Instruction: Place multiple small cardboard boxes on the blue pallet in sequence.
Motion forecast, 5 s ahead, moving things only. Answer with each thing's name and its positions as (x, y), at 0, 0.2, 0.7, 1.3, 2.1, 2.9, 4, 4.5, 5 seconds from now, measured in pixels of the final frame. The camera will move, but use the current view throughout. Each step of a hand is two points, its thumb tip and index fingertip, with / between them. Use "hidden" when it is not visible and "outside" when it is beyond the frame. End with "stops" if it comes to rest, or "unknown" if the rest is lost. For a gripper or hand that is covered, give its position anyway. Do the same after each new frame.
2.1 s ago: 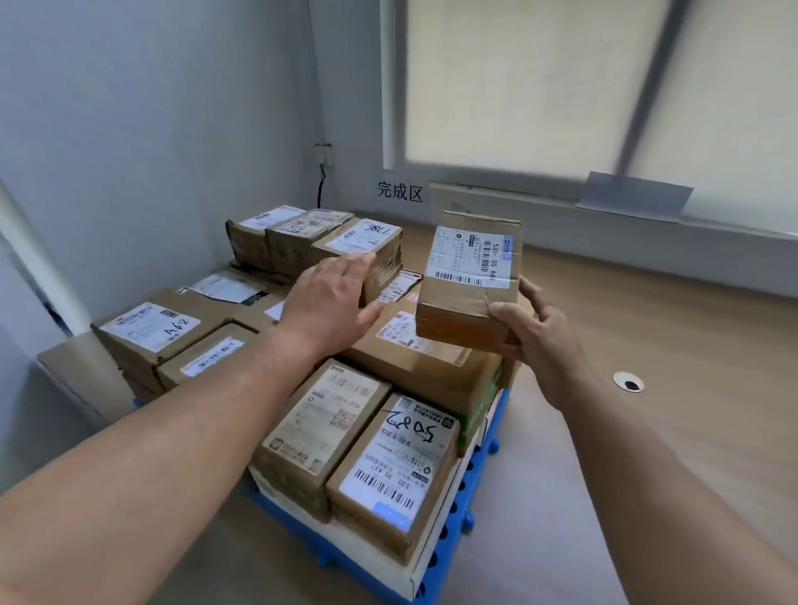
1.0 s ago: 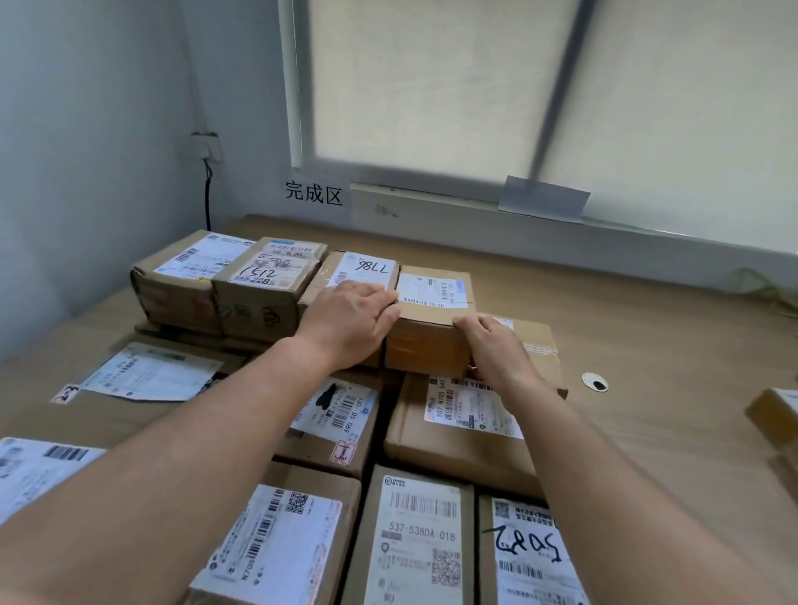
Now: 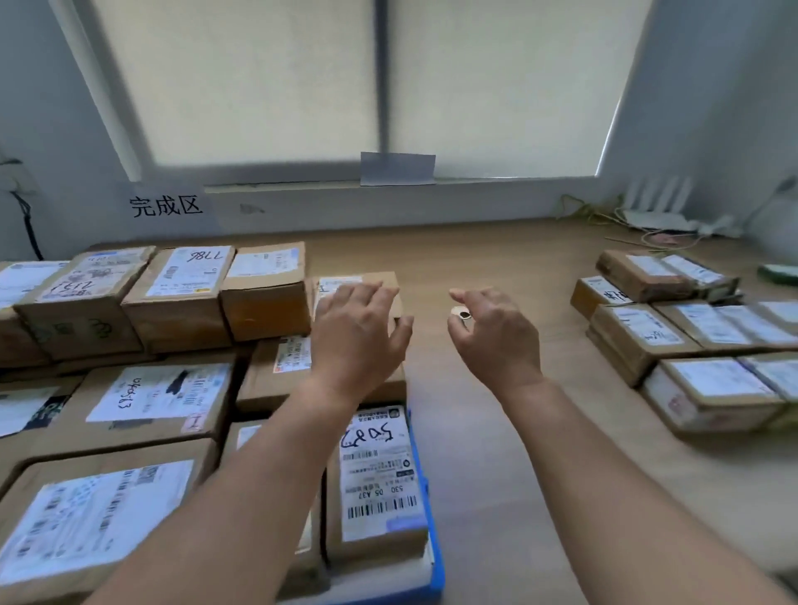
left hand: (408, 316)/(388, 297) (519, 335)/(493, 307) outside/(773, 372) outside outside outside outside outside outside/(747, 369)
right hand: (456, 314)/(452, 289) (556, 344)/(551, 315) outside outside outside outside outside outside outside

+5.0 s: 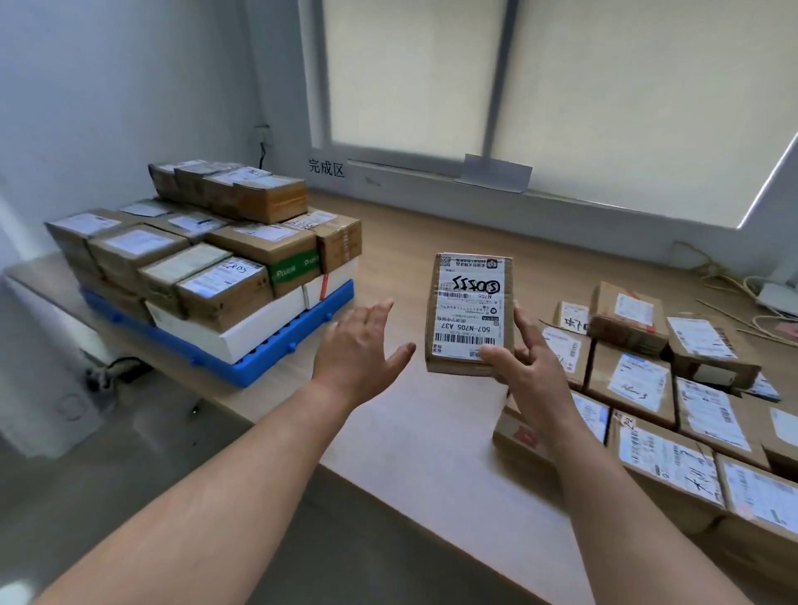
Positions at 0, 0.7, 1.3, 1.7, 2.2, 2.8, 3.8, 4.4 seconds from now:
narrow cardboard box marked 0555: (470, 313) (375, 233) (347, 204) (314, 190) (303, 198) stops
left hand: (413, 336)/(387, 289) (339, 252)/(320, 219) (294, 217)/(289, 188) (264, 197)/(267, 170) (271, 193)/(281, 177) (273, 191)/(282, 181) (313, 207)/(324, 205) (416, 329)/(419, 314)
right hand: (477, 351)/(507, 300) (376, 250)/(402, 220) (340, 212)/(373, 195) (301, 189)/(338, 183) (290, 184)/(328, 197) (303, 191)/(318, 206) (359, 230)/(371, 212) (467, 349)/(486, 328)

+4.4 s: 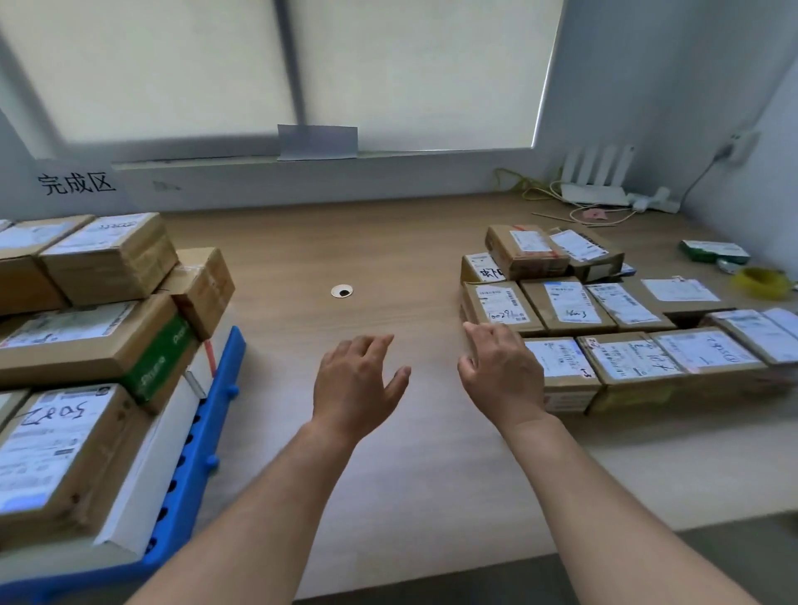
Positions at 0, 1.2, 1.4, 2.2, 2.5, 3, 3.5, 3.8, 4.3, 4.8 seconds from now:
cardboard box with red QR code tape: (559, 372) (515, 381) (510, 387) (460, 389) (421, 367) (23, 448) outside outside outside outside
left hand: (406, 366)/(387, 342) (485, 366)/(466, 365) (481, 379)/(466, 364) (413, 397)/(394, 358) (321, 386)/(294, 347) outside outside outside outside outside
right hand: (467, 356)/(468, 323) (553, 381)/(559, 384) (543, 389)/(553, 380) (497, 411)/(503, 358) (463, 383)/(471, 326) (126, 457)/(182, 344) outside outside outside outside

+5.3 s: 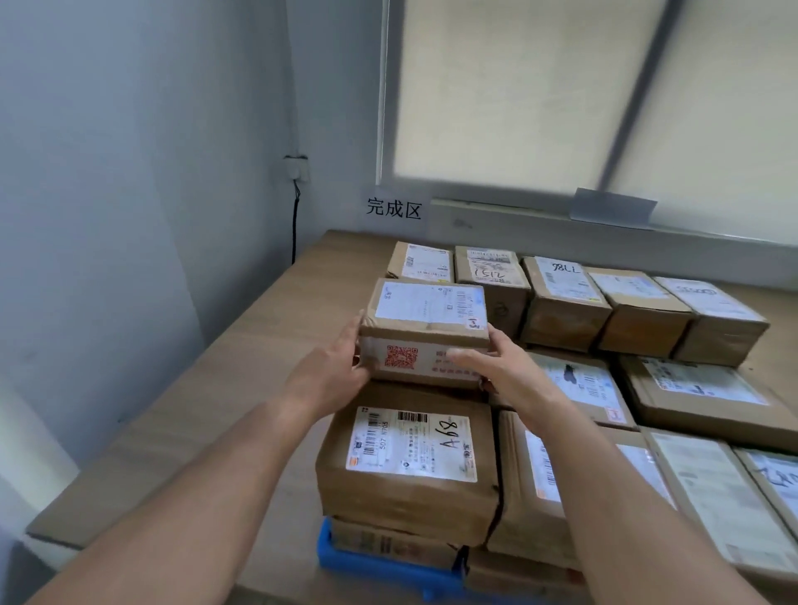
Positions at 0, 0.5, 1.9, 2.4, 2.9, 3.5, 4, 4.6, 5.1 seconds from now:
left hand: (376, 355)/(363, 301) (366, 358)/(360, 296) outside outside outside outside outside outside outside
right hand: (442, 352)/(458, 324) (452, 365)/(462, 332) outside outside outside outside outside outside outside

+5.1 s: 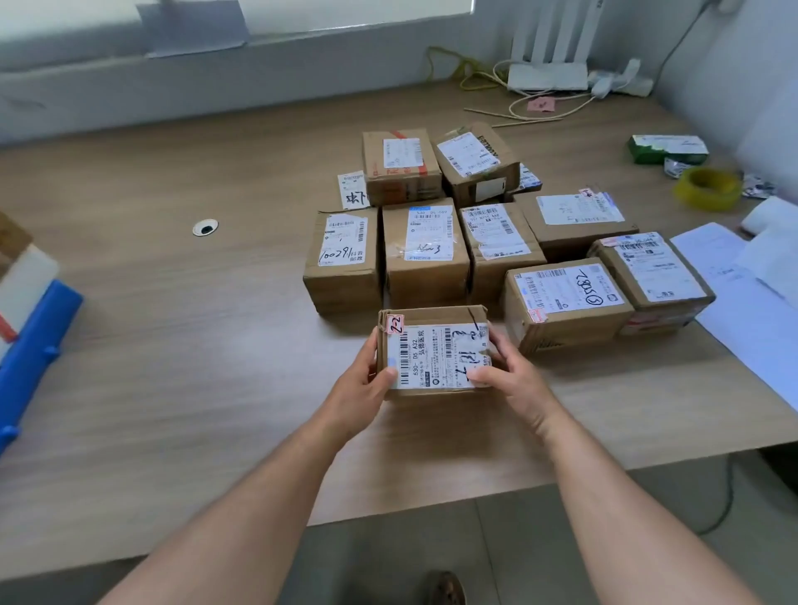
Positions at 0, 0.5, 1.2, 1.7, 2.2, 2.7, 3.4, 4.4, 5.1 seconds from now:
yellow-taped cardboard box with 2-2 sticker: (434, 352) (329, 292) outside outside outside outside outside outside outside
left hand: (393, 367)/(386, 319) (226, 323)/(207, 286) outside outside outside outside outside outside outside
right hand: (467, 378)/(475, 324) (365, 313)/(369, 255) outside outside outside outside outside outside outside

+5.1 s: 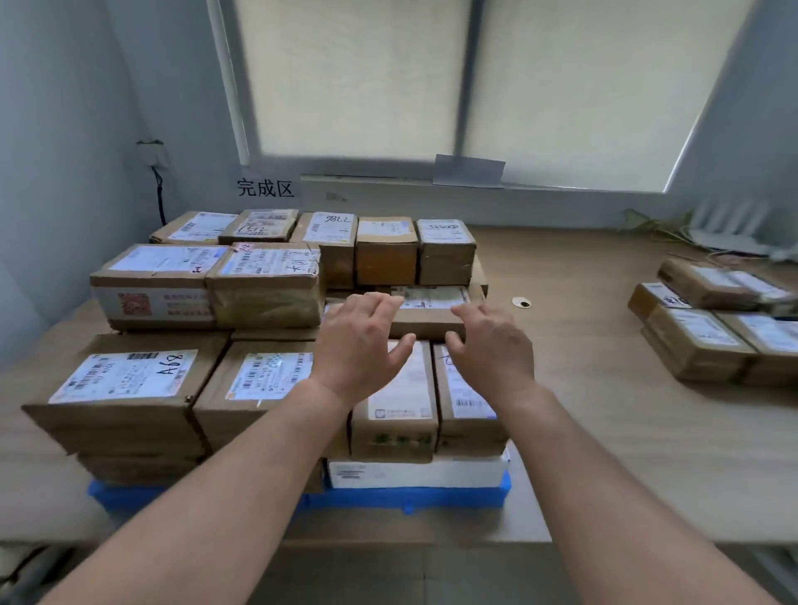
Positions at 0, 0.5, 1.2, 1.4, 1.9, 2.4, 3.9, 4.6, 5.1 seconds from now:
cardboard box marked 2805 with circled 5: hidden outside outside outside outside outside outside outside (793, 349)
left hand: (410, 335)/(394, 303) (604, 395)/(573, 353) outside outside outside outside outside outside (777, 380)/(728, 350)
right hand: (454, 325)/(455, 301) (664, 405)/(654, 373) outside outside outside outside outside outside outside

